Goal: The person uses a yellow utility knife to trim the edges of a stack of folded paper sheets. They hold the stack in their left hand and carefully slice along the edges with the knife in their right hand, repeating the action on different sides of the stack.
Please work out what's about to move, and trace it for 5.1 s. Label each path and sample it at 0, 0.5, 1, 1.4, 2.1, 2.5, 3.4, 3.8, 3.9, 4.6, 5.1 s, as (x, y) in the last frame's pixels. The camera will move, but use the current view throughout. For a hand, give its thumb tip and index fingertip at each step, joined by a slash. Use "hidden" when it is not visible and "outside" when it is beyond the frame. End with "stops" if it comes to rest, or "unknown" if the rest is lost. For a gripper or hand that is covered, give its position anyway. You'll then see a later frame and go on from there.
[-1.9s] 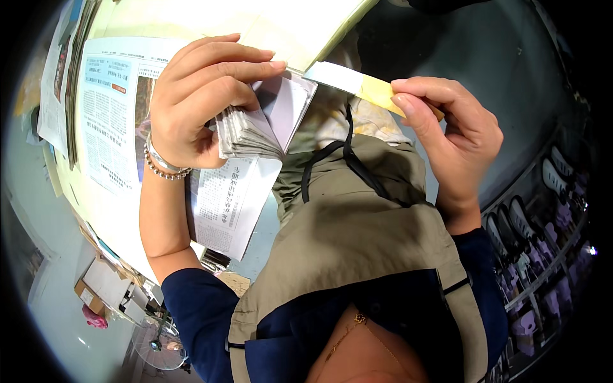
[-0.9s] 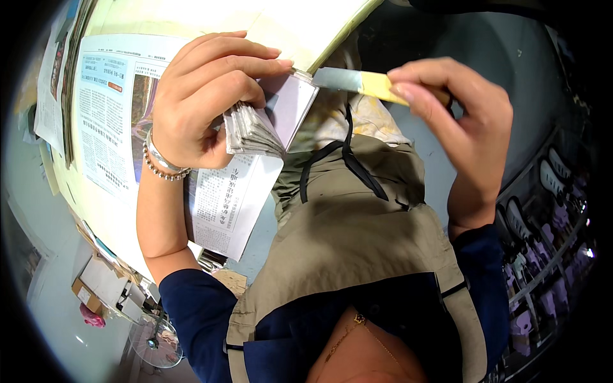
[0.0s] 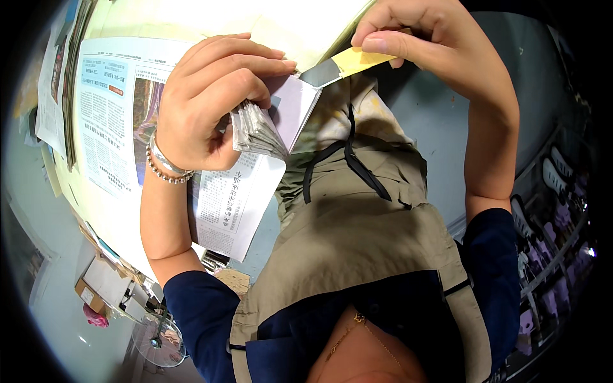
yellow utility knife: (356, 60) (345, 75) (275, 200) (266, 251) (377, 101) (362, 106) (376, 100) (369, 101) stops
stack of folded newspaper sheets: (254, 142) (253, 142) (234, 162) (230, 161) (249, 152) (250, 150) (249, 154) stops
left hand: (266, 148)/(242, 102) (258, 143)/(245, 98) (227, 130)/(211, 91) (201, 107)/(196, 85) (239, 132)/(225, 101) (242, 134)/(236, 102) (260, 173)/(234, 112) (257, 156)/(238, 113) (257, 156)/(238, 113) (258, 158)/(238, 112) (257, 165)/(237, 111)
right hand: (363, 43)/(360, 44) (350, 59)/(349, 53) (274, 195)/(270, 188) (270, 248)/(269, 240) (396, 107)/(395, 96) (382, 113)/(382, 101) (399, 104)/(398, 90) (394, 106)/(394, 94) stops

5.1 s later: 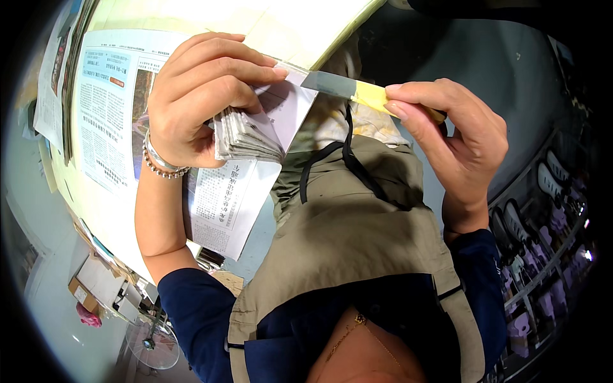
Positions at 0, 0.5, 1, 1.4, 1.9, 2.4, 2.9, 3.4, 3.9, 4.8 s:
yellow utility knife: (371, 95) (371, 95) (359, 92) (362, 61) (359, 56) (336, 69) (286, 176) (270, 244) (379, 103) (367, 115)
stack of folded newspaper sheets: (247, 146) (248, 146) (248, 146) (250, 142) (252, 140) (253, 139) (235, 165) (221, 170) (238, 151) (245, 150)
left hand: (259, 156)/(240, 104) (256, 166)/(238, 103) (263, 177)/(239, 101) (255, 141)/(247, 101) (269, 167)/(247, 97) (251, 133)/(250, 98) (235, 89)/(221, 81) (199, 64)/(205, 49) (241, 124)/(212, 106) (238, 134)/(230, 99)
right hand: (398, 102)/(395, 91) (397, 99)/(393, 87) (389, 98)/(385, 86) (379, 47)/(375, 40) (368, 40)/(372, 39) (334, 52)/(335, 49) (291, 168)/(289, 162) (279, 240)/(277, 233) (395, 108)/(396, 96) (380, 125)/(388, 113)

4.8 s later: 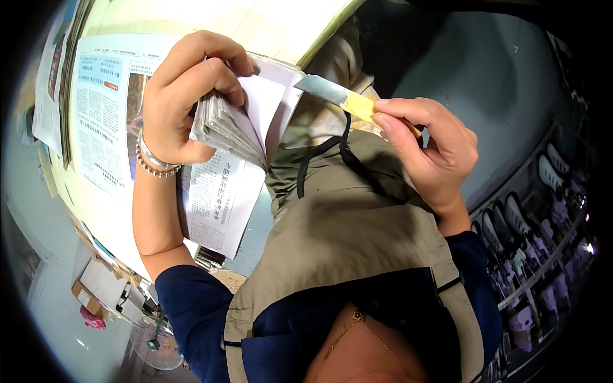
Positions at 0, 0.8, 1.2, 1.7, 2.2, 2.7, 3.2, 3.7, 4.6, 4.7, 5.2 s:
yellow utility knife: (359, 106) (359, 109) (371, 99) (358, 95) (355, 90) (355, 90) (347, 73) (325, 64) (260, 244) (261, 242) (338, 105)
stack of folded newspaper sheets: (238, 146) (236, 148) (237, 149) (240, 146) (240, 146) (240, 145) (240, 144) (242, 141) (206, 167) (207, 166) (225, 152)
left hand: (230, 129)/(222, 96) (254, 174)/(211, 108) (245, 119)/(227, 104) (246, 150)/(227, 103) (255, 174)/(224, 103) unknown
right hand: (373, 116)/(379, 104) (373, 119)/(380, 108) (389, 106)/(394, 89) (379, 102)/(383, 89) (384, 94)/(378, 81) (383, 94)/(381, 83) (367, 68)/(364, 57) (330, 50)/(335, 47) (262, 244)/(262, 236) (269, 238)/(268, 231) (357, 119)/(363, 109)

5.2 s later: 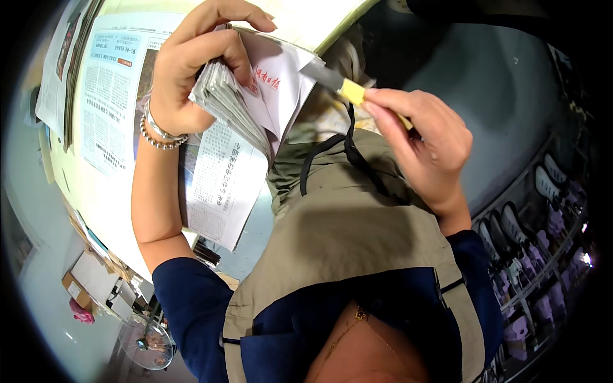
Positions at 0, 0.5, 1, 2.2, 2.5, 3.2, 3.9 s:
yellow utility knife: (352, 92) (368, 94) (353, 98) (376, 84) (375, 84) (376, 83) hidden
left hand: (241, 109)/(219, 77) (234, 109)/(238, 75) (258, 147)/(224, 85) (258, 103)/(238, 84) (261, 92)/(232, 87) (256, 106)/(238, 84) (260, 95)/(236, 87)
right hand: (370, 107)/(377, 96) (380, 110)/(388, 95) (366, 110)/(373, 98) (394, 91)/(399, 77) (394, 91)/(399, 78) (400, 92)/(400, 77) unknown

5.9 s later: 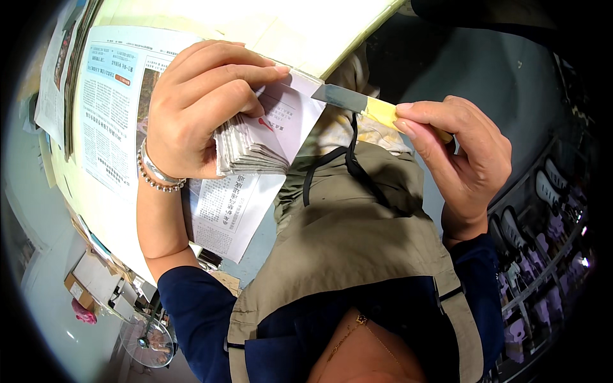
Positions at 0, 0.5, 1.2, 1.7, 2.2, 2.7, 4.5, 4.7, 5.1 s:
yellow utility knife: (381, 112) (372, 71) (346, 86) (267, 224) (310, 224) (360, 121) (369, 109) stops
stack of folded newspaper sheets: hidden (254, 153) (255, 150) (228, 187) (229, 169) (245, 162) stops
right hand: (407, 118)/(404, 107) (385, 64)/(384, 55) (346, 74)/(351, 69) (274, 222)/(275, 213) (323, 222)/(318, 212) (378, 131)/(382, 123) (388, 122)/(393, 107) unknown

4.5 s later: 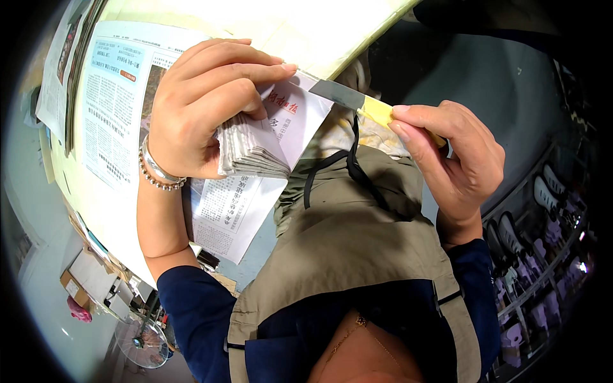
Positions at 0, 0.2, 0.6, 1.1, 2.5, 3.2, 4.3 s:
yellow utility knife: (377, 111) (377, 111) (377, 111) (371, 83) (263, 250) (358, 127) (379, 114)
stack of folded newspaper sheets: (253, 160) (252, 160) (252, 161) (255, 155) (237, 167) (246, 161) (250, 160)
left hand: (262, 130)/(239, 112) (260, 130)/(240, 111) (257, 128)/(239, 112) (258, 136)/(243, 107) (234, 105)/(218, 90) (251, 178)/(227, 102) (262, 130)/(243, 111)

